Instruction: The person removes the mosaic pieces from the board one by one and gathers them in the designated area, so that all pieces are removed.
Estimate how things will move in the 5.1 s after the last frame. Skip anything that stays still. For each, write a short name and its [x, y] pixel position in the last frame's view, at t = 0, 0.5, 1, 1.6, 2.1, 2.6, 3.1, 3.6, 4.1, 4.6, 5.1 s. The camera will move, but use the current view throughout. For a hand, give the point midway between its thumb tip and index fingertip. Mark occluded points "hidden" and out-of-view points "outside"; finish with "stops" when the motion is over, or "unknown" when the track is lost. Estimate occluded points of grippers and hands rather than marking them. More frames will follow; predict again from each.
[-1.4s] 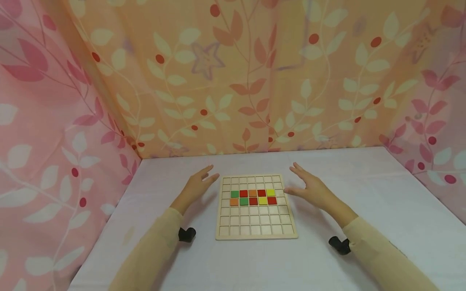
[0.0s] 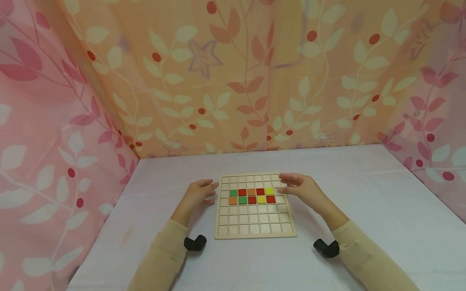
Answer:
yellow square tile: [269, 191] [269, 191] [269, 191] [269, 191] [269, 191] [269, 191] [269, 191] [269, 191] [269, 191] [278, 187] [289, 186]
left hand: [214, 183] [216, 188] [218, 194] stops
right hand: [278, 182] [276, 184] [274, 187] [273, 188] [271, 190] [271, 192] [270, 191] [271, 190] [270, 189] [279, 184] [291, 184]

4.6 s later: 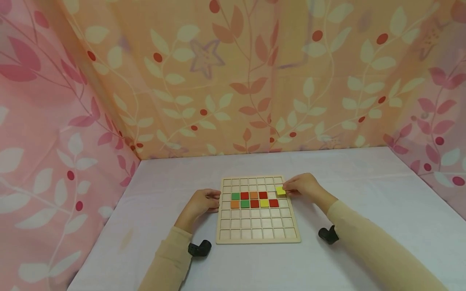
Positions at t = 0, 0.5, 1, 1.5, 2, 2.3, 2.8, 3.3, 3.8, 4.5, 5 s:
yellow square tile: [281, 190] [293, 190] [301, 190] stops
right hand: [282, 188] [295, 187] [303, 187] [305, 188] [305, 189] [305, 189] [297, 186] [285, 186] [274, 188] [266, 192] [265, 193]

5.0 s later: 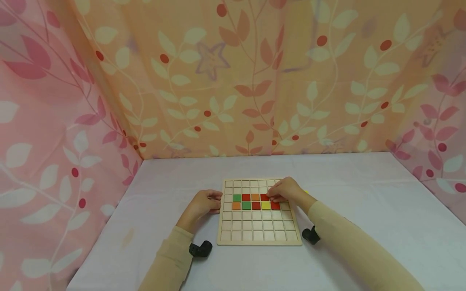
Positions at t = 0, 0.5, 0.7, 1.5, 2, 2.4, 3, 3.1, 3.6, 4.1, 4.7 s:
red square tile: [265, 197] [265, 197] [265, 197] [265, 197] [266, 196] [279, 193] [295, 190] [297, 190] [308, 189] [316, 190] [320, 192]
right hand: [266, 195] [266, 195] [266, 195] [266, 194] [267, 193] [280, 191] [296, 188] [297, 187] [310, 188] [317, 189] [322, 190]

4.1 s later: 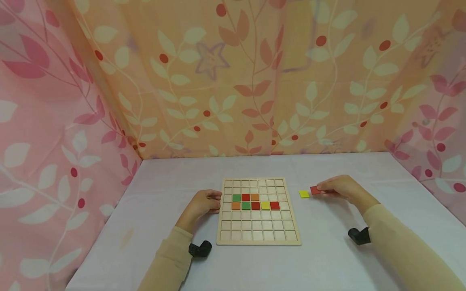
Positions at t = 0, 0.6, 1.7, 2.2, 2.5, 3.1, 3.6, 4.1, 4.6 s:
right hand: [316, 189] [321, 190] [321, 190] [322, 190] [318, 186] [296, 184] [281, 186] [270, 190] [259, 193]

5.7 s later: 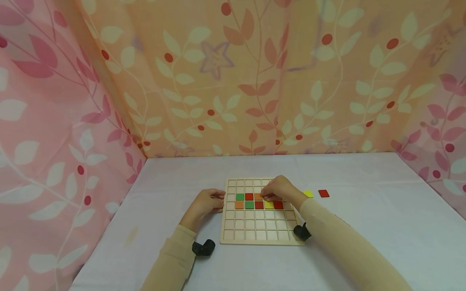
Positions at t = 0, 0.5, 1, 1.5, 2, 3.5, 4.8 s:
orange square tile: [258, 196] [258, 197] [258, 197] [258, 196] [265, 193] [309, 192] [334, 190]
right hand: [260, 194] [260, 195] [260, 194] [259, 194] [266, 191] [310, 190] [336, 187]

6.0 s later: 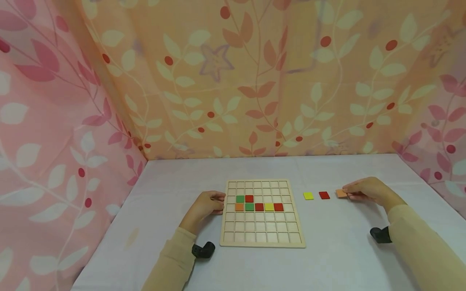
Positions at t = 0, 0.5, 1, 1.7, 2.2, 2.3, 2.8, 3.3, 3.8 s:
right hand: [343, 191] [342, 192] [342, 191] [312, 187] [289, 190] [285, 190] [272, 191] [263, 193] [256, 193]

